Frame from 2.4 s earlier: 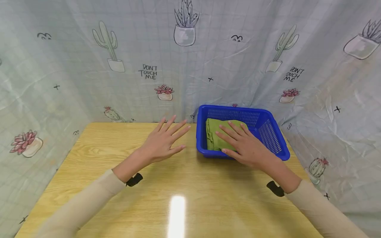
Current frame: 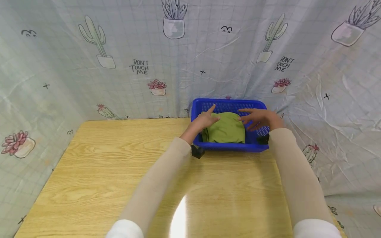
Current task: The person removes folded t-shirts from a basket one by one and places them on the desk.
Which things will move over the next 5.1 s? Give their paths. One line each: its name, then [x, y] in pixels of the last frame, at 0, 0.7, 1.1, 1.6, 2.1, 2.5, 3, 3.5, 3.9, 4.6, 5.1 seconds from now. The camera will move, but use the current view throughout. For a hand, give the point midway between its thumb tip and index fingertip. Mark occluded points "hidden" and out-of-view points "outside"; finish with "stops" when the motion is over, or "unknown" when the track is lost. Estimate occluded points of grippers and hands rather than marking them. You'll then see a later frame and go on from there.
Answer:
green folded t-shirt: [226, 129] [226, 129] [225, 128] [225, 127] [225, 127] [225, 124] [223, 118] [225, 119] [227, 113] [219, 108] [209, 114]
left hand: [217, 110] [215, 117] [213, 117] [217, 125] [217, 121] [216, 116] [214, 110] [217, 110] [221, 101] [210, 99] [198, 107]
right hand: [239, 115] [232, 122] [230, 122] [229, 122] [229, 122] [232, 118] [231, 113] [233, 115] [234, 108] [226, 101] [217, 106]

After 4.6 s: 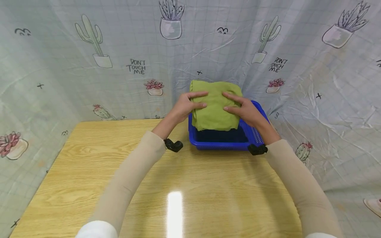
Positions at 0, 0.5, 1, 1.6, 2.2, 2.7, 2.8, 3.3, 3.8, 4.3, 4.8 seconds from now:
green folded t-shirt: [215, 106] [206, 111] [199, 116] [189, 122] [175, 125] [164, 127] [161, 128] [150, 129] [141, 130] [131, 130] [124, 130]
left hand: [207, 98] [195, 107] [187, 112] [177, 119] [164, 123] [152, 125] [150, 125] [140, 127] [131, 127] [121, 125] [114, 123]
right hand: [223, 100] [214, 105] [208, 111] [198, 119] [184, 122] [171, 123] [169, 123] [158, 124] [149, 124] [139, 124] [132, 124]

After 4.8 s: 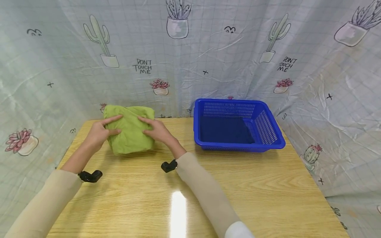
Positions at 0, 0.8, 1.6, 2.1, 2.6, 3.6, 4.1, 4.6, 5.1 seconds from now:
left hand: [120, 123] [116, 124] [118, 128] [117, 128] [116, 129] [137, 117] [155, 115] [175, 111] [200, 105]
right hand: [138, 124] [135, 124] [135, 128] [137, 130] [140, 130] [154, 126] [177, 121] [210, 117] [230, 106]

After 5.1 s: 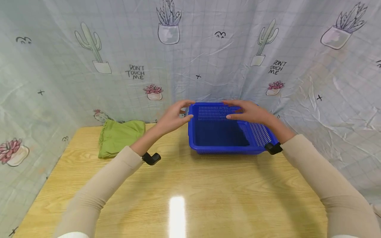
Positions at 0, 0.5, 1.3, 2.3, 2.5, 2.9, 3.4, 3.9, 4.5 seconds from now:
left hand: [193, 109] [206, 110] [213, 120] [213, 127] [211, 130] [212, 131] [213, 121] [215, 125] [211, 117]
right hand: [223, 109] [225, 108] [230, 122] [233, 124] [232, 125] [230, 125] [236, 121] [235, 124] [231, 121]

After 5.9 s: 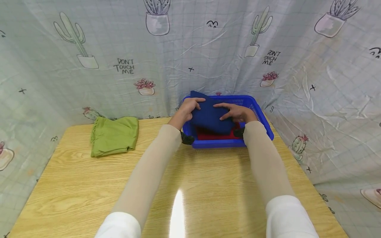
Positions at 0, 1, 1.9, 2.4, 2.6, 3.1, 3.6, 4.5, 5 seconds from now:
navy blue folded t-shirt: [212, 114] [186, 105] [178, 109] [179, 107] [178, 107] [179, 109] [176, 110] [164, 110] [159, 113]
left hand: [201, 104] [176, 96] [167, 102] [165, 101] [165, 101] [166, 103] [163, 103] [150, 106] [144, 108]
right hand: [215, 113] [195, 103] [187, 104] [188, 102] [188, 104] [188, 107] [185, 106] [175, 104] [171, 107]

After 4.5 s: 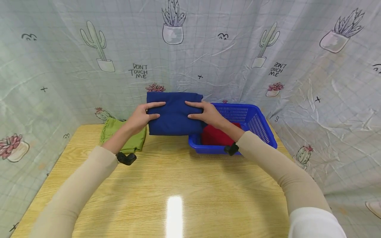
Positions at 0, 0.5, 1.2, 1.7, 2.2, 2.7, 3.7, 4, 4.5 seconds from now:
navy blue folded t-shirt: [175, 114] [170, 116] [161, 120] [151, 123] [140, 128] [129, 136] [112, 150] [107, 155] [96, 161]
left hand: [161, 109] [156, 111] [146, 115] [135, 118] [124, 124] [114, 131] [97, 145] [93, 148] [83, 155]
right hand: [185, 108] [181, 111] [172, 115] [162, 119] [151, 125] [141, 132] [123, 145] [118, 149] [107, 157]

